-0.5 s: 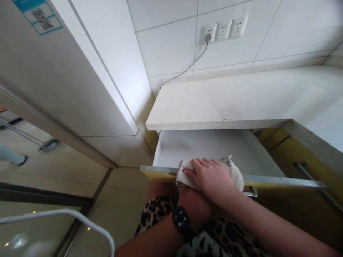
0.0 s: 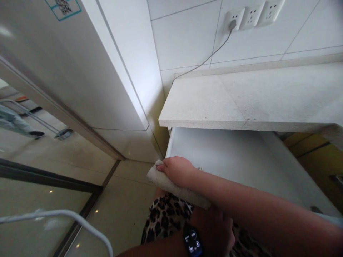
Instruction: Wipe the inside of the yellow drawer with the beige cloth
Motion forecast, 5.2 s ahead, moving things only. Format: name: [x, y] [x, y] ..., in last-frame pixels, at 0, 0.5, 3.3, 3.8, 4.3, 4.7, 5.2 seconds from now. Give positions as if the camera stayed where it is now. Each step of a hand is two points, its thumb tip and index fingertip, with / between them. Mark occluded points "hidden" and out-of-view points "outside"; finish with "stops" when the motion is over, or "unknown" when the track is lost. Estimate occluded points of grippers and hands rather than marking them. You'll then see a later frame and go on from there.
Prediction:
beige patterned cloth: [174, 183] [173, 155] [166, 173] stops
yellow drawer with white interior: [236, 178] [226, 171] hidden hidden hidden [229, 176] [230, 177]
right hand: [158, 165]/[166, 171] [170, 142]/[170, 141] [148, 185]/[158, 178] [150, 181]/[158, 177] stops

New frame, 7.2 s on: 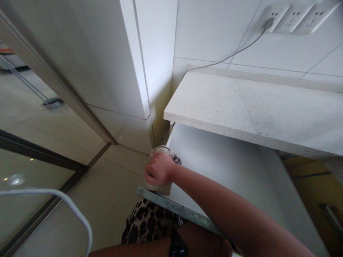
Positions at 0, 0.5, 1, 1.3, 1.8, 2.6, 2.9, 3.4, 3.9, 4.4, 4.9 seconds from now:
beige patterned cloth: [162, 169] [163, 170] [162, 170] [163, 170] [163, 170] [165, 162] [169, 146] [169, 153] [165, 166] [166, 158] [169, 152]
left hand: [228, 244]/[240, 242] [227, 247]/[226, 241] unknown
right hand: [146, 176]/[152, 174] [146, 176]/[152, 174] [146, 176]/[152, 174] [146, 176]/[152, 174] [146, 176]/[152, 174] [151, 165]/[156, 165] [159, 146]/[162, 148] [154, 156]/[159, 157] [147, 172]/[153, 171] [153, 161]/[157, 162] [157, 153]/[160, 154]

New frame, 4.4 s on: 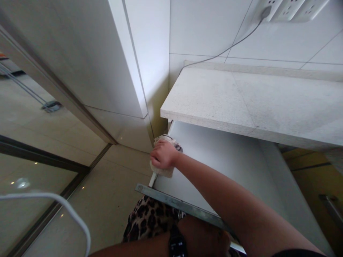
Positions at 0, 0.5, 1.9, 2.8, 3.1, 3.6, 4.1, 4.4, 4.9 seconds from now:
beige patterned cloth: [165, 156] [167, 149] [170, 140] [166, 158] [166, 158] [164, 166] [168, 149] [166, 148] [166, 147]
yellow drawer with white interior: [223, 180] [223, 180] [224, 178] [223, 179] [223, 180] [224, 180] [225, 179] [228, 180] [232, 182]
left hand: [225, 241]/[222, 232] [224, 242]/[220, 235] [221, 235]/[215, 230] [224, 238]/[222, 227] [226, 236]/[224, 226] [226, 235]/[224, 226] [227, 234]/[226, 223] [227, 234]/[225, 225] [224, 243]/[217, 238]
right hand: [151, 160]/[156, 159] [155, 151]/[159, 152] [157, 141]/[162, 143] [149, 162]/[155, 162] [150, 162]/[155, 162] [146, 174]/[153, 172] [155, 151]/[158, 152] [154, 163]/[154, 150] [154, 158]/[156, 155]

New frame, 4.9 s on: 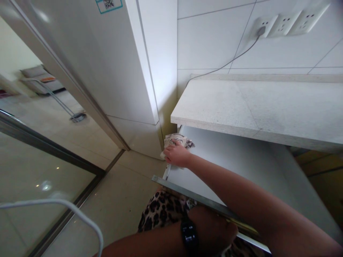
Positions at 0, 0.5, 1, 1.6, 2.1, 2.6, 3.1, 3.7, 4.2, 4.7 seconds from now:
beige patterned cloth: [176, 148] [154, 176] [172, 180] [226, 180] [191, 168] [203, 134] [192, 164] [195, 133] [188, 167] [224, 141]
yellow drawer with white interior: [238, 180] [238, 179] [232, 184] [231, 180] [231, 181] [232, 184] [233, 186] [232, 182] stops
left hand: [233, 235]/[226, 232] [234, 237]/[228, 227] [232, 235]/[226, 228] [232, 234]/[230, 229] [234, 228]/[230, 222] unknown
right hand: [166, 158]/[167, 156] [155, 172]/[152, 172] [178, 195]/[165, 176] [226, 167]/[217, 167] [197, 193]/[182, 178] [202, 138]/[202, 130] [196, 185]/[182, 171] [192, 137]/[191, 130] [191, 190]/[178, 180] [214, 145]/[209, 137]

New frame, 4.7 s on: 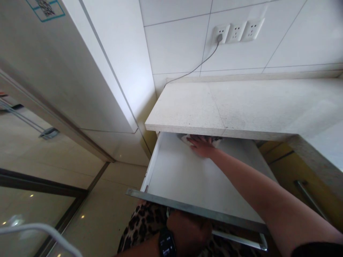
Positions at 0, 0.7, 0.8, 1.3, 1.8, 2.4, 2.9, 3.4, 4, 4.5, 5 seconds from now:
beige patterned cloth: [199, 141] [199, 178] [202, 182] [212, 188] [227, 198] [232, 157] [224, 149] [237, 168] [233, 163] [224, 147] [221, 148]
left hand: [207, 225]/[210, 216] [204, 240]/[204, 235] [204, 244]/[205, 237] [207, 220]/[218, 208] [230, 224]/[246, 212] [242, 168]/[249, 158] [243, 152]/[238, 141] [254, 188]/[256, 172] [243, 174]/[250, 164] [244, 147]/[237, 141] [243, 148]/[239, 141]
right hand: [191, 147]/[187, 139] [193, 198]/[183, 187] [196, 201]/[185, 191] [276, 182]/[260, 175] [320, 167]/[301, 170] outside/[308, 166] [329, 158]/[304, 167] [319, 162]/[299, 172] [303, 167]/[295, 177] [297, 165]/[289, 175] [294, 168]/[286, 174]

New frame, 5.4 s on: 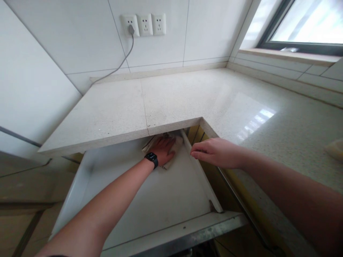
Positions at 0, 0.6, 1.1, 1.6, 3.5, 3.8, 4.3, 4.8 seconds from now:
beige patterned cloth: [163, 150] [164, 157] [164, 157] [125, 152] [135, 203] [135, 203] [126, 193] [133, 188]
yellow drawer with white interior: [139, 193] [139, 193] [139, 193] [139, 193] [139, 193] [140, 195] [134, 197] [136, 196]
left hand: [174, 152]/[175, 140] [173, 165]/[177, 151] [174, 165]/[180, 152] [139, 147]/[138, 138] outside/[144, 246] outside/[138, 249] outside/[128, 255] outside/[124, 255]
right hand: [192, 154]/[195, 157] [193, 158]/[196, 159] [194, 160]/[196, 160] [196, 161]/[196, 161] [193, 163]/[191, 161] [164, 198]/[156, 189] [141, 205]/[124, 192] [143, 181]/[142, 182]

